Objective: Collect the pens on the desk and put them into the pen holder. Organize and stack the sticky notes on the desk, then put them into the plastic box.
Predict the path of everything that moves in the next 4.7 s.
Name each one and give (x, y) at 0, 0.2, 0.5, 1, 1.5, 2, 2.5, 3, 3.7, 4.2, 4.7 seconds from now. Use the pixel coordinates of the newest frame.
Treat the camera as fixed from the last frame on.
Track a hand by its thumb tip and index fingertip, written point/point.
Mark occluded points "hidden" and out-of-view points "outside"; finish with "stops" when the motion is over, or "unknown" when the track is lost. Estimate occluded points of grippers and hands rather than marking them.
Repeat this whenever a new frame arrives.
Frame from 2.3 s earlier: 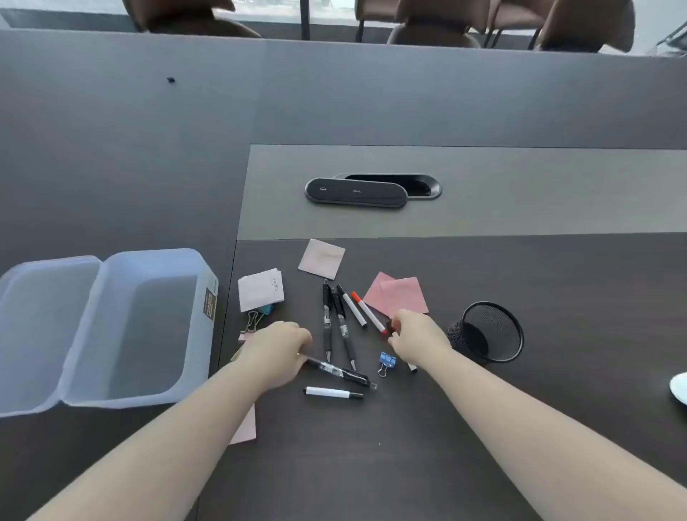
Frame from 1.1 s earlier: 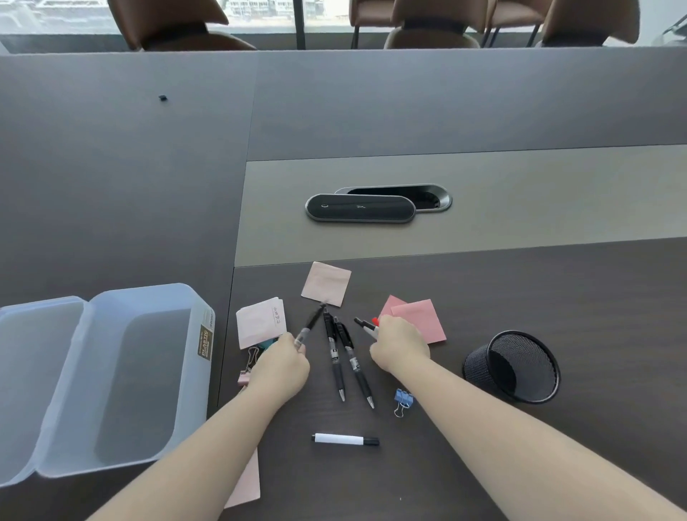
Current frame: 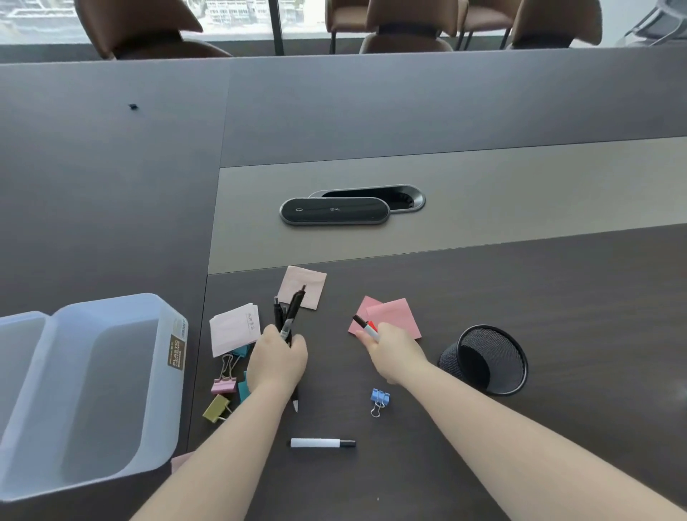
black gel pen: (291, 316) (269, 303) (212, 313) (176, 336) (222, 309) (470, 275) (485, 305) (507, 338) stops
pair of black gel pens: (283, 333) (263, 312) (225, 325) (200, 336) (244, 316) (474, 281) (479, 308) (475, 331) stops
bunch of white markers with red and black caps: (369, 329) (363, 329) (328, 386) (306, 395) (347, 336) (544, 317) (521, 322) (495, 360) stops
white marker with black cap: (322, 443) (322, 443) (322, 443) (305, 408) (345, 333) (545, 313) (522, 320) hidden hidden hidden hidden
pale pink sticky note: (302, 287) (302, 287) (302, 287) (302, 287) (302, 287) (302, 287) (302, 287) (302, 287) (302, 287) (309, 289) (342, 289)
bright pink sticky note: (395, 318) (395, 318) (395, 318) (395, 318) (395, 318) (395, 318) (395, 318) (395, 318) (384, 320) (385, 323) (410, 319)
left hand: (290, 335)/(283, 343) (274, 319)/(278, 323) (240, 311)/(242, 323) (219, 334)/(222, 339) (261, 303)/(258, 333) (505, 288)/(496, 300) (504, 316)/(503, 322) (501, 316)/(463, 281) (281, 282)/(265, 283) (309, 284)/(282, 276) (340, 279)/(341, 279)
right hand: (362, 331)/(379, 346) (355, 331)/(365, 345) (319, 420)/(332, 404) (315, 408)/(315, 401) (322, 337)/(358, 353) (516, 296)/(520, 325) (508, 318)/(509, 315) (513, 325)/(514, 290) (383, 307)/(396, 294) (373, 324)/(412, 311) (424, 317)/(424, 316)

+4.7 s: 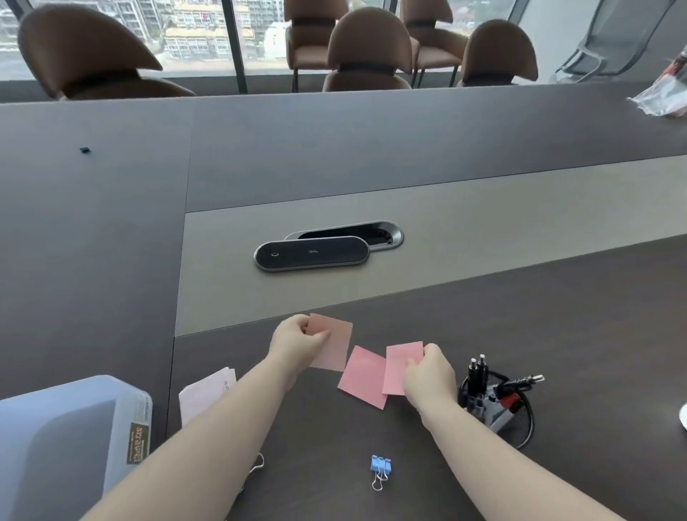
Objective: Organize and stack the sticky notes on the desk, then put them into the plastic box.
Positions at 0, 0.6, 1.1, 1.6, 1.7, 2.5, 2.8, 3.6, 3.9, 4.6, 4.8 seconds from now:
pale pink sticky note: (328, 343) (357, 393) (319, 351) (275, 377) hidden hidden hidden hidden hidden hidden hidden
bright pink sticky note: (403, 367) (405, 367) (377, 350) (308, 357) (293, 368) (138, 383) (144, 386) (210, 391) (180, 432) outside outside
bright pink sticky note: (364, 377) (381, 388) (343, 347) (280, 336) hidden hidden hidden hidden hidden hidden hidden
pale pink sticky notes with writing: (205, 394) (205, 394) (205, 394) (205, 394) (205, 394) (205, 394) (211, 398) (219, 383) (189, 419) outside outside
left hand: (326, 331)/(326, 331) (346, 372)/(336, 357) (317, 336)/(311, 327) (282, 343)/(292, 339) (287, 355)/(291, 348) (125, 373)/(127, 362) (124, 379)/(136, 365) (202, 380)/(206, 367) (162, 433)/(174, 407) outside outside
right hand: (417, 365)/(417, 363) (421, 376)/(420, 357) (388, 341)/(386, 351) (322, 341)/(326, 351) (312, 344)/(313, 352) (225, 389)/(251, 395) (230, 404)/(235, 396) (236, 394)/(253, 383) (256, 409)/(266, 419) outside outside

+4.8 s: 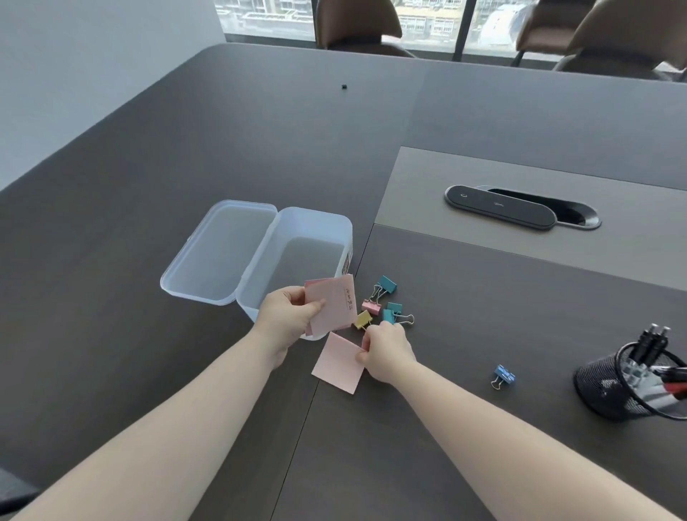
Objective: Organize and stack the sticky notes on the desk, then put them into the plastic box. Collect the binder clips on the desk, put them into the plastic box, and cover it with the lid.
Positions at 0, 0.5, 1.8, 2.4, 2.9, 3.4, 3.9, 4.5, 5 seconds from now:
bright pink sticky note: (330, 304) (360, 278) (459, 281) (454, 280) (359, 217) (303, 249) (296, 252) stops
pale pink sticky notes with writing: (332, 303) (364, 276) hidden hidden hidden hidden hidden hidden hidden
pale pink sticky note: (339, 362) (418, 294) hidden hidden hidden hidden hidden hidden hidden
left hand: (324, 301)/(327, 294) (353, 272)/(359, 268) (453, 259)/(452, 264) (443, 255)/(445, 267) (329, 170)/(330, 192) (273, 193)/(270, 210) (276, 199)/(274, 213) (318, 194)/(315, 201) (403, 281)/(396, 268)
right hand: (360, 347)/(366, 341) (443, 273)/(432, 273) (475, 287)/(470, 277) (475, 286)/(460, 278) (388, 222)/(374, 218) (324, 243)/(312, 242) (309, 251)/(308, 253) (365, 219)/(354, 217) (482, 348)/(491, 339)

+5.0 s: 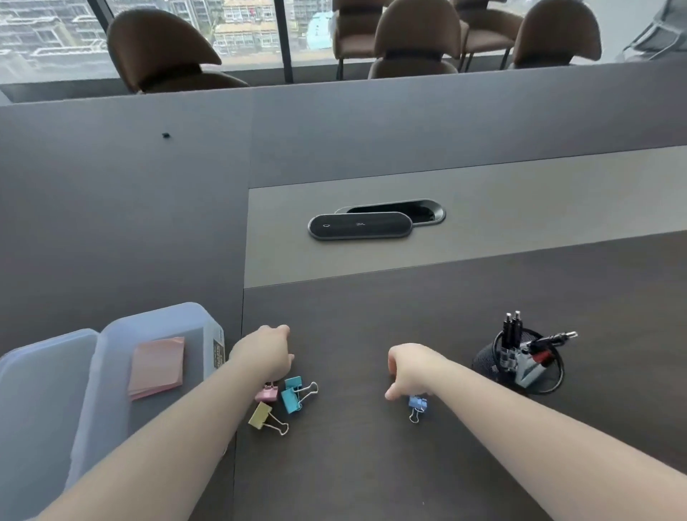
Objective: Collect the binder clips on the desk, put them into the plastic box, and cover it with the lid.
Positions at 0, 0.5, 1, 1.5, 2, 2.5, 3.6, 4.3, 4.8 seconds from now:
small blue binder clip: (418, 405) (380, 394) (344, 384) (310, 374) hidden hidden hidden hidden hidden
teal binder clip: (268, 378) (263, 396) (258, 416) (264, 420) (271, 424) (272, 442) (282, 430) hidden hidden
teal binder clip: (291, 401) (291, 401) (291, 401) (291, 401) (292, 395) (296, 393) (315, 378) (311, 373) hidden
left hand: (292, 349)/(282, 334) (292, 362)/(285, 348) (245, 350)/(245, 354) (282, 404)/(268, 383) (260, 383)/(253, 376) (258, 414)/(252, 408) (287, 440)/(272, 422) (277, 410)/(249, 423) (271, 418)/(258, 414)
right hand: (388, 394)/(394, 374) (419, 392)/(405, 382) (353, 370)/(338, 375) (311, 376)/(296, 360) (304, 383)/(285, 364) (302, 394)/(305, 383) (335, 373)/(318, 368) (303, 377)/(322, 367) (321, 374)/(327, 366)

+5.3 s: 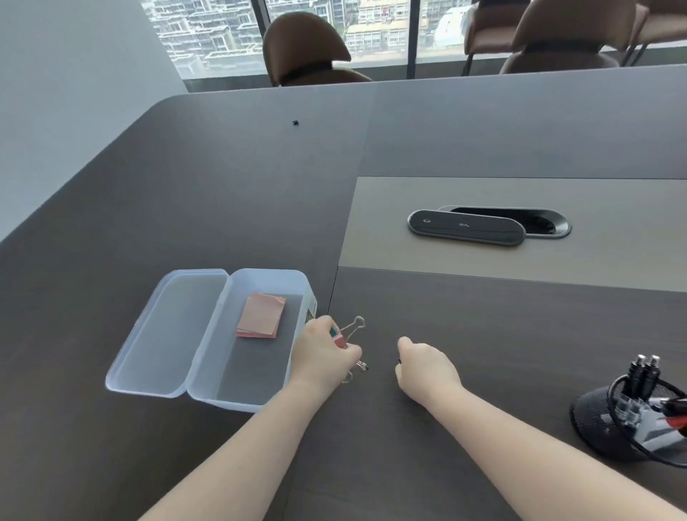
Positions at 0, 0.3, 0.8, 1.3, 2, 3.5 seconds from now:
pink binder clip: (340, 341) (316, 351) (279, 366) (248, 380) (248, 380) hidden
teal binder clip: (334, 333) hidden hidden hidden (230, 361) hidden
translucent plastic box lid: (169, 331) (169, 331) (169, 331) (169, 331) (169, 331) (249, 332)
left hand: (350, 348)/(338, 348) (257, 330)/(257, 328) (239, 363)/(260, 352) (240, 362)/(247, 352) (190, 298)/(181, 290) (292, 308)/(294, 312)
right hand: (408, 360)/(409, 359) (342, 312)/(339, 318) (254, 328)/(255, 331) (251, 366)/(257, 357) (287, 291)/(285, 293) (357, 307)/(343, 299)

